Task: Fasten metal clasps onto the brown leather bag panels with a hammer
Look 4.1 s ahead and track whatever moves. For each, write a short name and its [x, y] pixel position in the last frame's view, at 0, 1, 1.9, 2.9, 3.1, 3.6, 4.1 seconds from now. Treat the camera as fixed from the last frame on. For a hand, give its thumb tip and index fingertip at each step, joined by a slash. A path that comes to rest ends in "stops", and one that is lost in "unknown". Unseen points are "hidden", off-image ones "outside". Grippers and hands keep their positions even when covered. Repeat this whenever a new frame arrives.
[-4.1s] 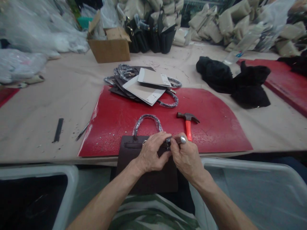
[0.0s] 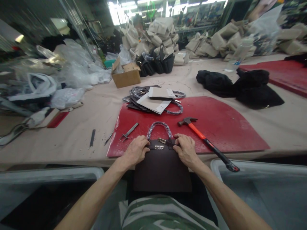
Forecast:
brown leather bag panel with wrapped handle: [161, 165] [162, 162] [159, 158] [161, 165] [162, 165] [160, 161] [158, 160]
flat dark metal chisel: [92, 137] [92, 137] [92, 137] [92, 137] [93, 136] [91, 141] [122, 141]
left hand: [147, 147]/[149, 147] [145, 141]/[147, 139] [147, 142]/[148, 140] [95, 139]/[92, 142] [93, 143]/[91, 145] [92, 145]/[91, 144] [124, 143]/[121, 140]
right hand: [176, 146]/[176, 146] [175, 140]/[173, 137] [166, 143]/[172, 133] [167, 146]/[162, 137] [160, 154]/[161, 140] [161, 157]/[160, 142] [160, 157]/[160, 142]

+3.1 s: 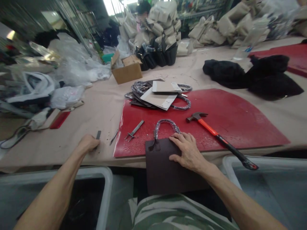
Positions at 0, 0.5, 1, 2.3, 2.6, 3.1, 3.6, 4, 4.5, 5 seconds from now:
claw hammer with orange and black handle: [209, 128] [209, 128] [209, 128] [209, 128] [209, 128] [209, 128] [207, 128] [230, 122] [214, 129] [205, 133]
brown leather bag panel with wrapped handle: [174, 165] [171, 162] [168, 161] [172, 162] stops
flat dark metal chisel: [98, 137] [96, 142] [130, 142] [163, 147] [165, 148] stops
left hand: [99, 143]/[97, 146] [98, 146]/[96, 145] [132, 145]/[128, 141] [164, 149]/[165, 145] [166, 151]/[168, 147] stops
right hand: [170, 154]/[169, 138] [171, 156]/[169, 141] [170, 156]/[169, 141] [171, 155]/[169, 140] [171, 155]/[170, 141] [182, 148]/[180, 135] [212, 141]/[215, 141] [220, 145]/[221, 152] unknown

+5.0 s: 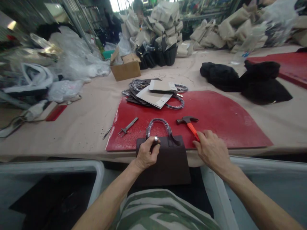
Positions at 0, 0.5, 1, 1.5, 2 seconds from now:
flat dark metal chisel: [155, 142] [155, 143] [153, 148] [152, 144] [156, 143]
right hand: [194, 141]/[195, 139] [163, 151]/[163, 137] stops

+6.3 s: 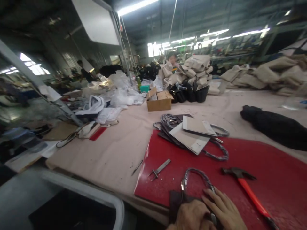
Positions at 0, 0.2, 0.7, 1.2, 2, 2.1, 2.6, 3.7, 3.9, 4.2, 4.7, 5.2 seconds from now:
two-pronged metal punch: [161, 169] [161, 169] [161, 169] [161, 169] [161, 169] [161, 169] [151, 167] [156, 170] stops
flat dark metal chisel: hidden [210, 216] [135, 152] [133, 154] [131, 158] [131, 158] [130, 161] stops
thin metal hole punch: [137, 167] [137, 167] [137, 167] [137, 167] [137, 167] [137, 167] [137, 167] [138, 166] [152, 175] [195, 200] [198, 204] [201, 206]

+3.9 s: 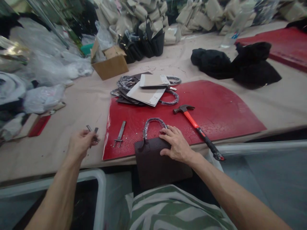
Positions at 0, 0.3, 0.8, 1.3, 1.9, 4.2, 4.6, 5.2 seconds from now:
thin metal hole punch: [115, 136] [146, 137] [152, 139] [155, 139] [157, 142] hidden [83, 137] [79, 145]
right hand: [160, 153]/[158, 137] [160, 153]/[158, 137] [160, 153]/[159, 138] [161, 153]/[159, 138] [184, 136]/[184, 127] unknown

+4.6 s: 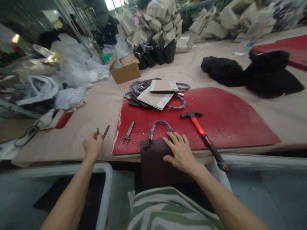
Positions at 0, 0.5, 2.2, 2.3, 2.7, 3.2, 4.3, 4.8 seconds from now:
thin metal hole punch: [98, 132] [94, 139] stops
brown leather bag panel with beige backing: [164, 86] [164, 86] [164, 86] [164, 86] [164, 86] [169, 85] [168, 162] [169, 163]
left hand: [103, 135]/[101, 134] [106, 153]/[107, 151] unknown
right hand: [165, 156]/[164, 139] [190, 155]/[192, 150] [170, 156]/[167, 148] [172, 144]/[169, 139] [175, 135]/[175, 128] [173, 136]/[175, 127] [181, 138]/[179, 134] [147, 146]/[150, 134]

